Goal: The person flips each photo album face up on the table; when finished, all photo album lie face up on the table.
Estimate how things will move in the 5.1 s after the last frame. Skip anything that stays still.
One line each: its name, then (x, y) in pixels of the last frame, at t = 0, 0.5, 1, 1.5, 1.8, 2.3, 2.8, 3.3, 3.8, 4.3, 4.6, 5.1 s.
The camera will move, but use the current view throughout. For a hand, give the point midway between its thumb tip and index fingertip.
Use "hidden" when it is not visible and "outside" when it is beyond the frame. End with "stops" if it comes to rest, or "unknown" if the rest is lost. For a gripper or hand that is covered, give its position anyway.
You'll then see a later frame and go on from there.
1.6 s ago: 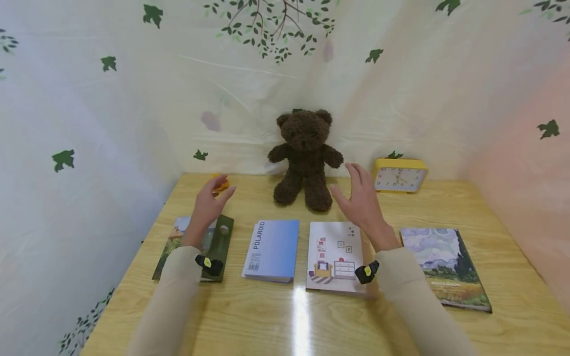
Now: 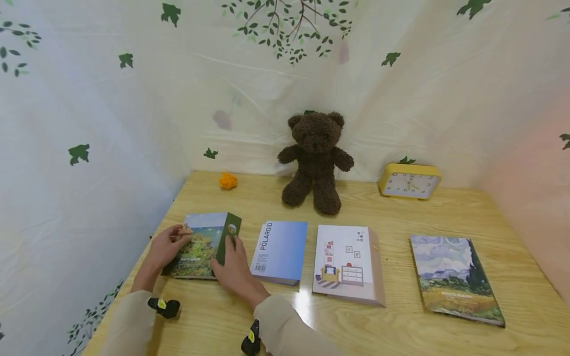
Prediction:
green album with coastal garden painting: (202, 245) (206, 242) (211, 236) (220, 230) (218, 228) (208, 233) (197, 236) (198, 243) (195, 244) (190, 245) stops
left hand: (188, 230) (200, 231) (210, 226) (217, 217) (209, 214) (202, 216) (192, 216) (181, 228) (175, 230) (186, 219) (215, 216) (260, 240)
right hand: (221, 243) (223, 237) (222, 224) (234, 217) (228, 217) (218, 220) (208, 239) (207, 248) (205, 252) (226, 224) (259, 213) (304, 233)

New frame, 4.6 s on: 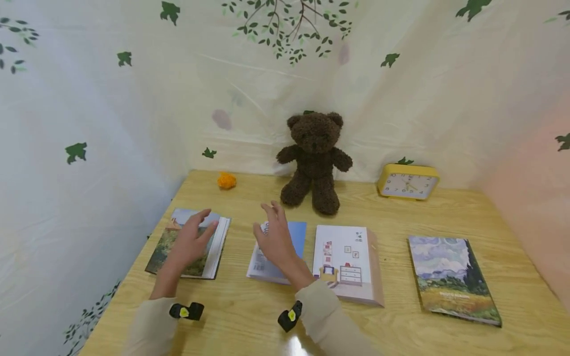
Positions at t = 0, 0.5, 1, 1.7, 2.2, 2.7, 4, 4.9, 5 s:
blue Polaroid album: (278, 252) (279, 252) (278, 252) (289, 244) (287, 241) (280, 241) (256, 248) stops
left hand: (213, 216) (259, 240) (264, 243) (284, 240) (282, 231) (275, 221) (247, 231) stops
right hand: (258, 213) (303, 233) (299, 239) (304, 224) (299, 224) (291, 224) (269, 243) (268, 243) (273, 239)

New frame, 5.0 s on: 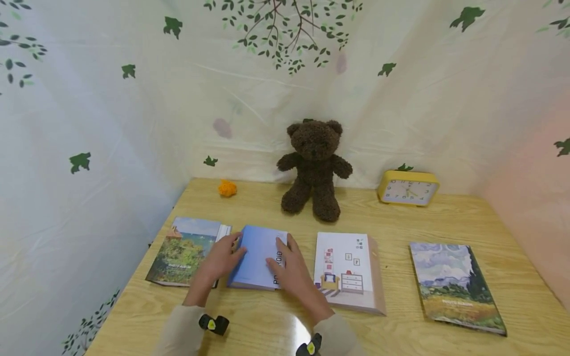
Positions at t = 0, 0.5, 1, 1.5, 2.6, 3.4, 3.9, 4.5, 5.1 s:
pink-white album with room illustration: (348, 271) (348, 271) (347, 271) (348, 270) (360, 263) (362, 257) (350, 255) (329, 255) (328, 261)
left hand: (245, 239) (270, 240) (310, 261) (327, 267) (361, 264) (356, 248) (343, 238) (332, 239) (318, 247)
right hand: (274, 246) (319, 234) (364, 259) (373, 266) (379, 251) (374, 244) (361, 243) (342, 251) (341, 259)

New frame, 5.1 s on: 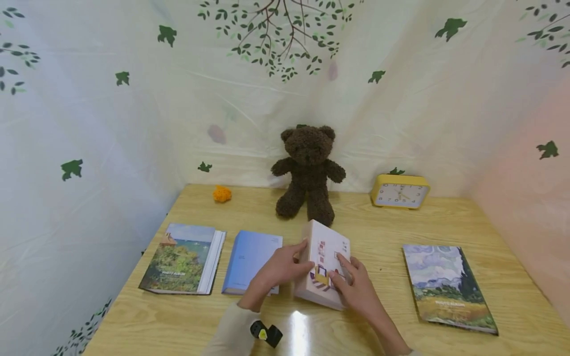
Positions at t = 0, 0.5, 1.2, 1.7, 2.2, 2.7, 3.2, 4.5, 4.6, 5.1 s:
green album with wheat field and cypress painting: (448, 288) (448, 288) (448, 288) (448, 288) (448, 288) (444, 285) (449, 285) (445, 272) (444, 271) (435, 269)
left hand: (312, 251) (314, 258) (306, 247) (342, 252) (386, 269) (420, 293) (425, 294) (439, 269) (440, 263) (429, 254)
right hand: (336, 262) (341, 265) (345, 265) (392, 265) (449, 268) (470, 281) (482, 280) (468, 264) (465, 264) (452, 261)

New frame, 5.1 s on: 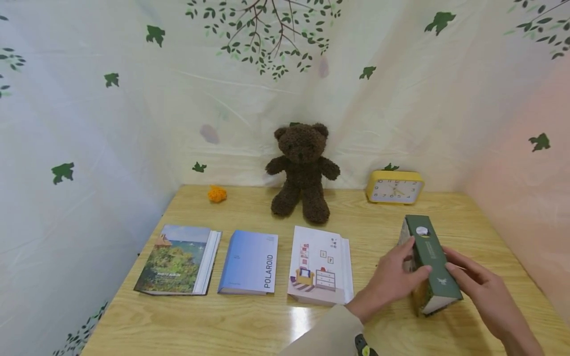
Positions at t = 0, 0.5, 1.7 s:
green album with wheat field and cypress painting: (428, 264) (405, 263) hidden
left hand: (423, 250) (410, 249) unknown
right hand: (446, 256) (424, 263) unknown

